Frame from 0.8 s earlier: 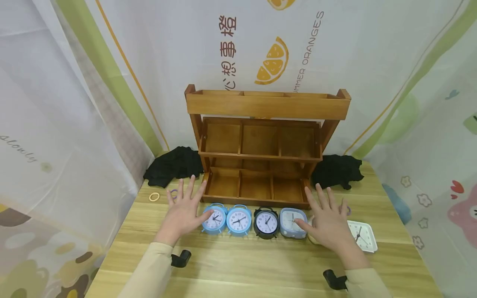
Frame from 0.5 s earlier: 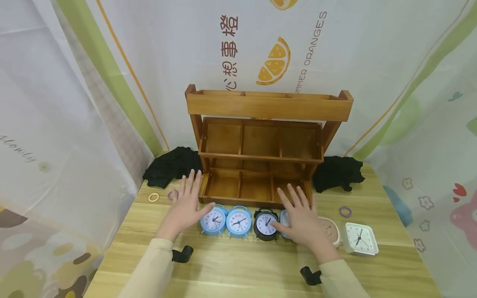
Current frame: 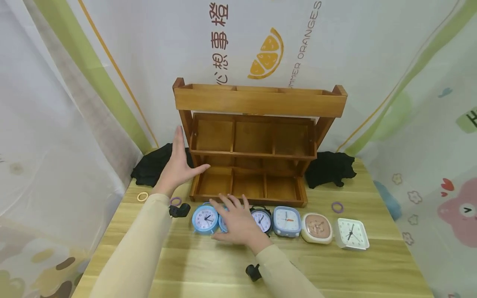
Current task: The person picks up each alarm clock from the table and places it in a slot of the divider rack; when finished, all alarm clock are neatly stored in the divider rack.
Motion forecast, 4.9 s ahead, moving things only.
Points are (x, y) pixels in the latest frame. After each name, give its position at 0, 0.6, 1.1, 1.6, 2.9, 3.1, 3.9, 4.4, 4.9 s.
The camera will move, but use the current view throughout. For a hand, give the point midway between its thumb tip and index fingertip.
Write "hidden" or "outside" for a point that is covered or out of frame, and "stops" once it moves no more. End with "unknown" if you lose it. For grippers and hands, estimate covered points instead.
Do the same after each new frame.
round blue alarm clock: (206, 219) (206, 219) (206, 218) (217, 188) stops
round blue alarm clock: (225, 221) (225, 221) (225, 221) (225, 221) (225, 221) (225, 221) (231, 221) (234, 207) (248, 185)
left hand: (194, 147) (193, 137) stops
right hand: (210, 219) (197, 224) (198, 221) (211, 190) (214, 192) (221, 207) (225, 224) (228, 210) (243, 186)

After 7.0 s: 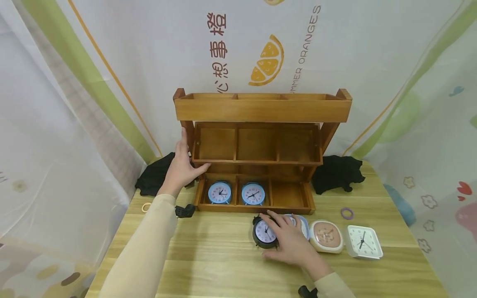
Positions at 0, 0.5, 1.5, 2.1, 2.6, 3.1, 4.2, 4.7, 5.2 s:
round black alarm clock: (265, 232) (266, 231) (290, 197) (289, 192) (286, 195) stops
square light blue alarm clock: (297, 227) (297, 227) (297, 227) (297, 227) (297, 227) (297, 227) (295, 230) (288, 225) (273, 197)
right hand: (260, 235) (259, 235) (284, 199) (285, 193) (284, 198) (290, 205) (289, 232) (281, 228) (267, 202)

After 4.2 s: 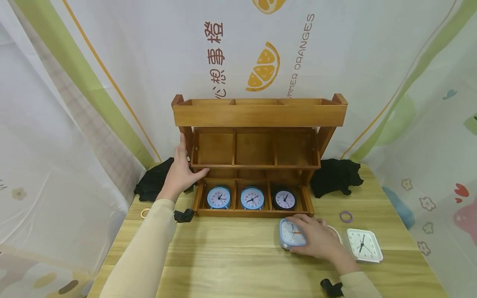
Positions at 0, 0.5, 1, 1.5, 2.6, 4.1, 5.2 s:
square light blue alarm clock: (294, 233) (287, 228) (272, 200) (249, 168) (214, 149) stops
cream alarm clock with pink face: (330, 234) (330, 234) (330, 234) (330, 234) (330, 234) (330, 234) (323, 224)
right hand: (288, 236) (280, 232) (265, 205) (245, 172) (209, 157) (311, 220) (319, 229)

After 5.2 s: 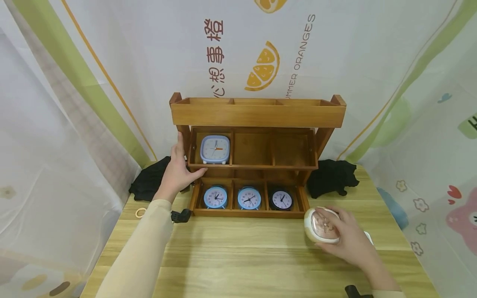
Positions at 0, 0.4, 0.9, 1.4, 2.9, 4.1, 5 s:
cream alarm clock with pink face: (323, 225) (303, 188) (264, 157) (251, 148) stops
square white alarm clock: (368, 239) (368, 239) (368, 239) (368, 239) (368, 239) (366, 223) (303, 152)
right hand: (316, 229) (297, 193) (259, 160) (245, 149) (322, 212) (340, 219) (287, 157)

